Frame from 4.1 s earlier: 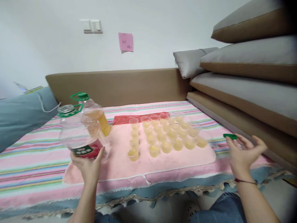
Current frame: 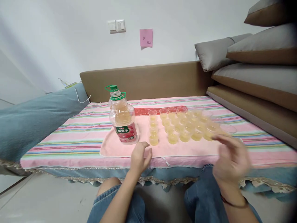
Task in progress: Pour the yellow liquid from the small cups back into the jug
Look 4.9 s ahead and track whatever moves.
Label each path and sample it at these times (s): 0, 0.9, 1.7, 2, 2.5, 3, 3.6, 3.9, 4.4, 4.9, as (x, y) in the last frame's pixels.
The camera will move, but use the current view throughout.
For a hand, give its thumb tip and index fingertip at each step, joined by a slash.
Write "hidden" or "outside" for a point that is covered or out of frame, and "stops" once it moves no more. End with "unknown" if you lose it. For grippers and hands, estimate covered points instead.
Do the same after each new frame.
small clear plastic cup: (154, 139) (157, 135) (163, 130) (165, 129) (167, 128) (171, 127) (175, 127) (176, 127) (171, 129) (189, 144)
left hand: (148, 149)/(146, 145) (163, 136)/(153, 130) (166, 133)/(163, 121) (165, 133)/(165, 120) (165, 132)/(168, 119) (165, 130)/(171, 119) (170, 127)/(180, 125) (171, 128)/(181, 125) (177, 133)/(166, 120) (202, 152)/(185, 130)

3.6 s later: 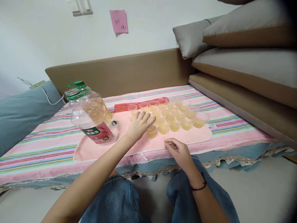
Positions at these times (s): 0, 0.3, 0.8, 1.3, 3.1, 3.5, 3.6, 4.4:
small clear plastic cup: (148, 123) (150, 123) (142, 127) (161, 139) (215, 114) stops
left hand: (145, 124)/(155, 120) (146, 125)/(156, 120) (150, 130)/(139, 118) (171, 147)/(158, 126) (135, 127)/(126, 122) (138, 130)/(130, 123) (138, 131)/(131, 123) (141, 130)/(138, 117)
right hand: (166, 144)/(164, 144) (166, 144)/(164, 143) (166, 143)/(165, 140) (165, 147)/(166, 136) (219, 144)/(222, 139) (224, 164)/(223, 163) (208, 149)/(207, 150) (192, 156)/(196, 164)

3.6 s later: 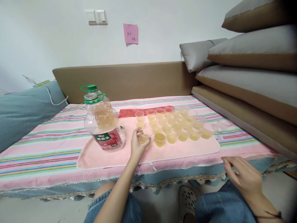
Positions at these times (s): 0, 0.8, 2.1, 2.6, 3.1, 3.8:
small clear plastic cup: (144, 137) (149, 133) (150, 132) (151, 131) (151, 131) (156, 127)
left hand: (149, 138)/(142, 129) (151, 137)/(149, 124) (150, 136)/(152, 124) (150, 136)/(152, 124) (151, 136)/(154, 123) (158, 132)/(157, 119)
right hand: (224, 161)/(222, 162) (207, 167)/(211, 177) unknown

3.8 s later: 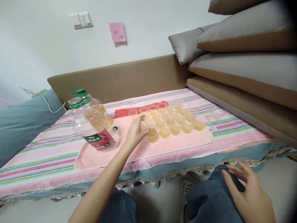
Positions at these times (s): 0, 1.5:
small clear plastic cup: (145, 125) (160, 116)
left hand: (148, 129)/(146, 117) (159, 123)/(166, 114)
right hand: (224, 172)/(235, 160) (234, 175)/(244, 164)

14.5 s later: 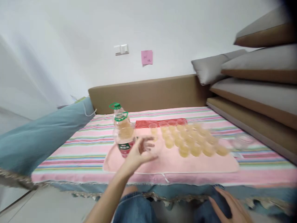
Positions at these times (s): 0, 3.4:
left hand: (158, 156)/(152, 139) (132, 144)/(109, 141)
right hand: (213, 197)/(213, 186) (211, 155)/(214, 145)

